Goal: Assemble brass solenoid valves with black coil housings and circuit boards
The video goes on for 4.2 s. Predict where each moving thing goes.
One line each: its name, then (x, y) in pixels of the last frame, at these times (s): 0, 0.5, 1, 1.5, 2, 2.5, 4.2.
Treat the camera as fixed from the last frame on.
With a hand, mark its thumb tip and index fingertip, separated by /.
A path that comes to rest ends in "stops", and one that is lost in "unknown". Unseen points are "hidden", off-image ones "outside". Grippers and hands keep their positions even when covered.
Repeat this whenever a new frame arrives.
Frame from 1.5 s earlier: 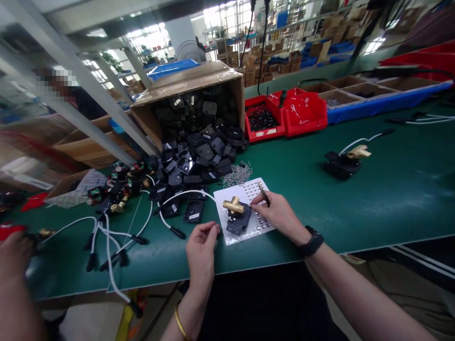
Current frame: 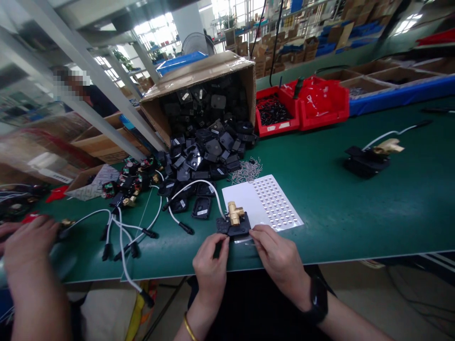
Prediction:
left hand: (226, 240)/(226, 240) (229, 238)/(227, 243) (227, 239)/(221, 243) (232, 252)/(232, 248) (215, 238)/(214, 233) (223, 234)/(225, 235) unknown
right hand: (260, 239)/(248, 236) (265, 243)/(249, 234) (266, 245)/(249, 234) (244, 236)/(233, 209) (242, 235)/(240, 210) (240, 236)/(239, 210) unknown

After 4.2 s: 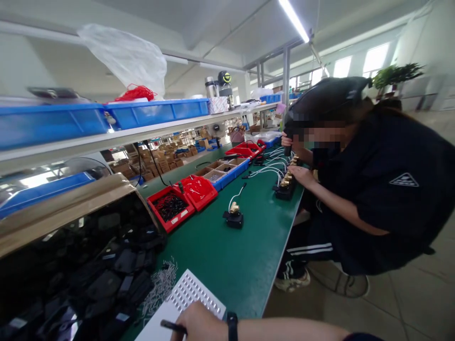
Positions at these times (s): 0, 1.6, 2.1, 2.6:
brass valve with closed black housing and white cable: hidden outside (175, 340) (216, 238)

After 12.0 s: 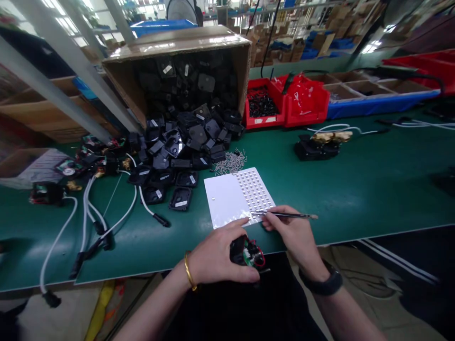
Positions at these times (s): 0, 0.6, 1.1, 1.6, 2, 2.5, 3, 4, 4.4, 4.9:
brass valve with circuit board housing and white cable: (247, 254) (247, 249) (246, 246) (246, 246) (211, 231) (217, 223) (222, 216) stops
thin black pen-shaped pick tool: (287, 215) (288, 216) (286, 214) (286, 215) (286, 217) (283, 219) (282, 223) (267, 216) stops
left hand: (261, 283)/(255, 248) (257, 268)/(250, 247) (258, 264)/(253, 241) (257, 264)/(256, 235) (215, 240)/(214, 217) unknown
right hand: (264, 212)/(268, 212) (268, 213)/(267, 216) (267, 212)/(267, 217) (266, 213)/(268, 214) (268, 215)/(267, 216) (270, 221)/(269, 218) (270, 221)/(267, 223) (248, 215)/(250, 213) (246, 218)/(250, 214) (244, 219)/(246, 215)

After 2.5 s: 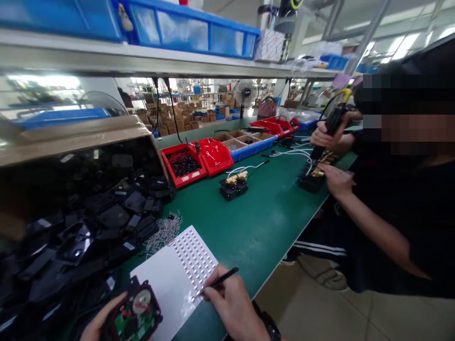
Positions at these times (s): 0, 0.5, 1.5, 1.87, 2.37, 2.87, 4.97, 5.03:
brass valve with circuit board housing and white cable: outside (145, 330) (152, 322) (151, 323) (151, 324) (152, 325) outside outside
thin black pen-shaped pick tool: (220, 279) (219, 287) (186, 300) (187, 303) (186, 303) (188, 302) (250, 248) (227, 239)
right hand: (210, 291)/(206, 288) (207, 292)/(206, 297) (165, 313)/(173, 305) (162, 321)/(173, 307) (161, 324)/(168, 311) (163, 322)/(169, 310) (231, 241)/(224, 243) (210, 241)/(205, 244)

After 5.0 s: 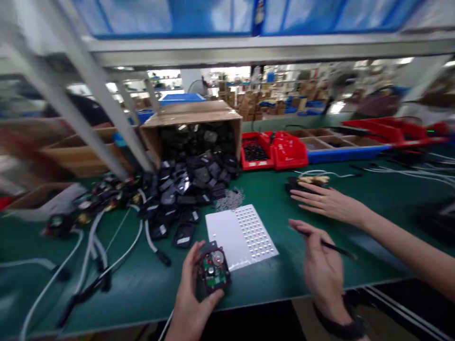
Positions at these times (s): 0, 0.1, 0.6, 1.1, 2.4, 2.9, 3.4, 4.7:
brass valve with circuit board housing and white cable: (213, 270) (209, 273) (209, 275) (212, 270) hidden hidden (235, 284) (236, 237)
thin black pen-shaped pick tool: (328, 245) (307, 225) hidden hidden hidden hidden (261, 266) hidden
black plastic housing cover: (183, 235) (183, 235) (185, 226) hidden hidden hidden (238, 270) (240, 246)
left hand: (218, 283)/(200, 248) (215, 288)/(195, 252) (218, 299)/(198, 260) (218, 291)/(199, 256) unknown
right hand: (307, 229)/(294, 229) (288, 219)/(279, 220) (192, 226)/(192, 231) unknown

